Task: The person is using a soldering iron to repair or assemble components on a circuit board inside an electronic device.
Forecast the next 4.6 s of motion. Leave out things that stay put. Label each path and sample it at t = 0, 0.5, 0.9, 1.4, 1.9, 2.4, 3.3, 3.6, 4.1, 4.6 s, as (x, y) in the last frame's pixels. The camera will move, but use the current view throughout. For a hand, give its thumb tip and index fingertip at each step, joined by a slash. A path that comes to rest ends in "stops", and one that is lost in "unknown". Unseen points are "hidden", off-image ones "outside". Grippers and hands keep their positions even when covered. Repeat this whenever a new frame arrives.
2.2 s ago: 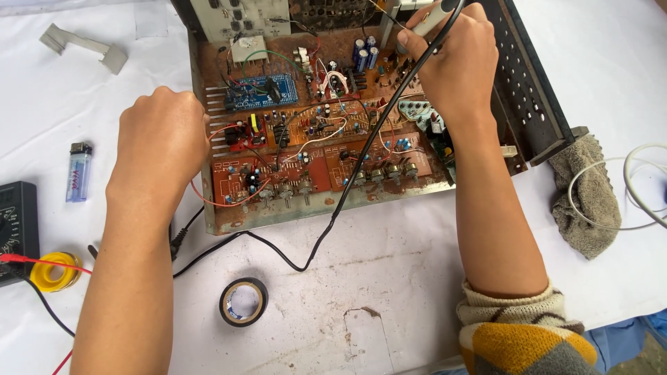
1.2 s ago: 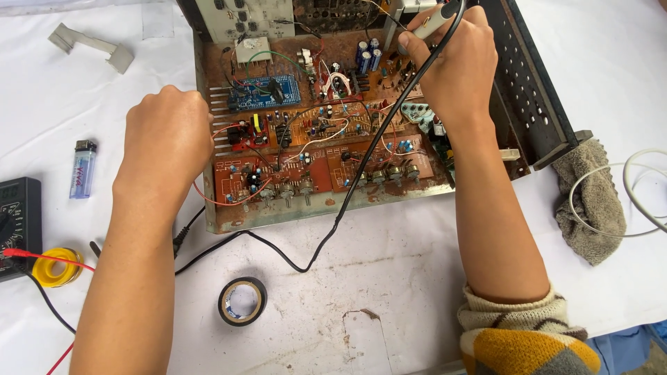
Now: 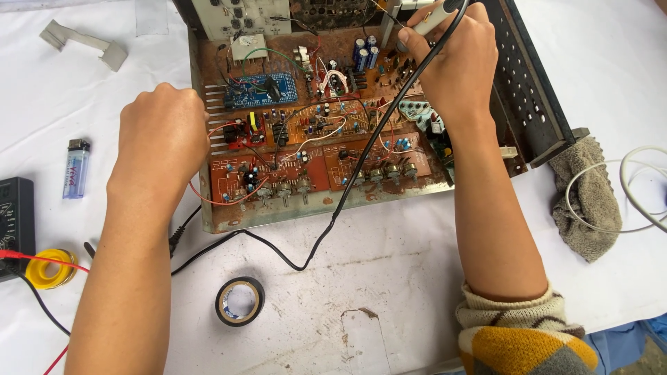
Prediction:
left hand: (177, 130)/(185, 135) (176, 131)/(185, 136) (172, 130)/(185, 139) (169, 132)/(185, 138) (168, 134)/(184, 139) (172, 130)/(185, 138) (190, 124)/(194, 127) (186, 137)/(195, 137) (186, 135)/(206, 140) (191, 134)/(210, 139)
right hand: (403, 32)/(413, 28) (405, 28)/(415, 29) (404, 30)/(413, 28) (403, 32)/(410, 28) (406, 30)/(415, 29) (409, 27)/(415, 31) (408, 28)/(414, 19) (405, 37)/(413, 27) (406, 35)/(407, 38) (408, 34)/(410, 53)

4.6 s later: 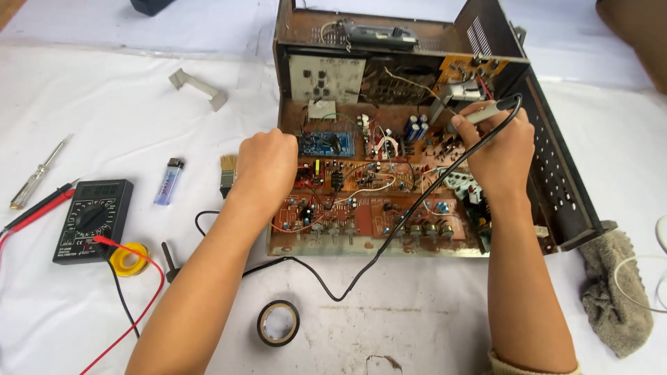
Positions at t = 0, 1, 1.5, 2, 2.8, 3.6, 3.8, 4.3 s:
left hand: (266, 166)/(280, 173) (253, 165)/(264, 170) (255, 166)/(265, 172) (256, 167)/(267, 173) (253, 168)/(263, 171) stops

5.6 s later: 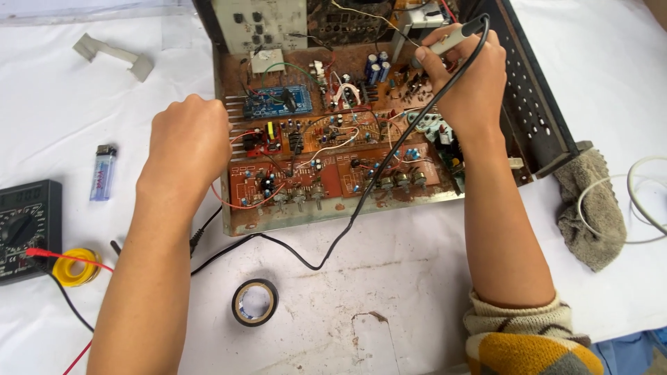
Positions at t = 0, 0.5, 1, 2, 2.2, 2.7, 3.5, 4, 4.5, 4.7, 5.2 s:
right hand: (420, 47)/(424, 57) (421, 49)/(426, 48) (420, 51)/(424, 53) (419, 48)/(422, 56) (413, 50)/(417, 56) (417, 43)/(419, 61) (416, 44)/(438, 81) (416, 46)/(435, 75) (417, 43)/(423, 53) stops

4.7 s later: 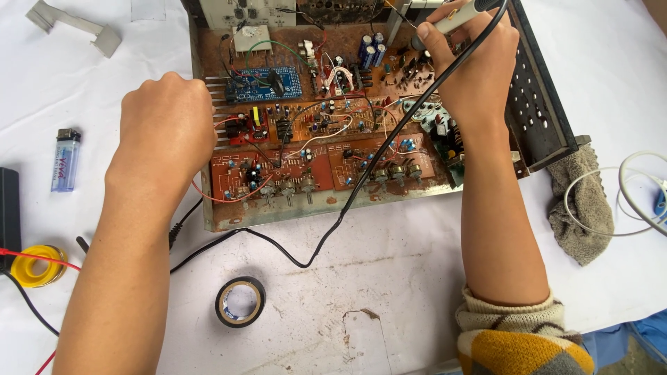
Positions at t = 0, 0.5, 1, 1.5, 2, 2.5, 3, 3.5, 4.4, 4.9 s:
right hand: (421, 21)/(426, 34) (418, 22)/(424, 36) (417, 22)/(428, 53) (423, 24)/(427, 46) (416, 26)/(432, 61) (416, 26)/(440, 62) (414, 27)/(443, 68) (412, 27)/(415, 41) (411, 22)/(419, 45) (416, 26)/(427, 50)

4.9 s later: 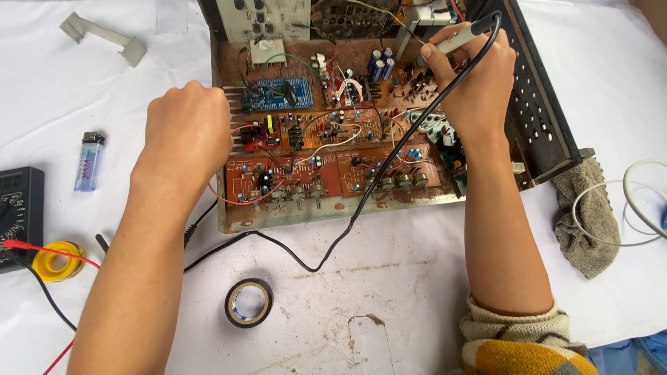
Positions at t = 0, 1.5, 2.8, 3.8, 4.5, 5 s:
right hand: (424, 43)/(434, 65) (433, 41)/(431, 59) (422, 47)/(446, 83) (417, 45)/(443, 85) (422, 41)/(442, 78) (423, 42)/(432, 65)

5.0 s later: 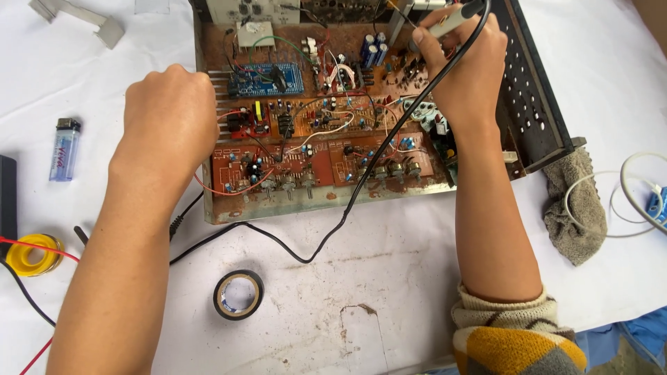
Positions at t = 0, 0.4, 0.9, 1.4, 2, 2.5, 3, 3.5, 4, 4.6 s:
right hand: (418, 27)/(428, 51) (413, 26)/(417, 41) (414, 28)/(433, 63) (416, 30)/(422, 40) (413, 26)/(416, 40) (415, 30)/(417, 40) (416, 30)/(429, 63) (415, 29)/(422, 41) stops

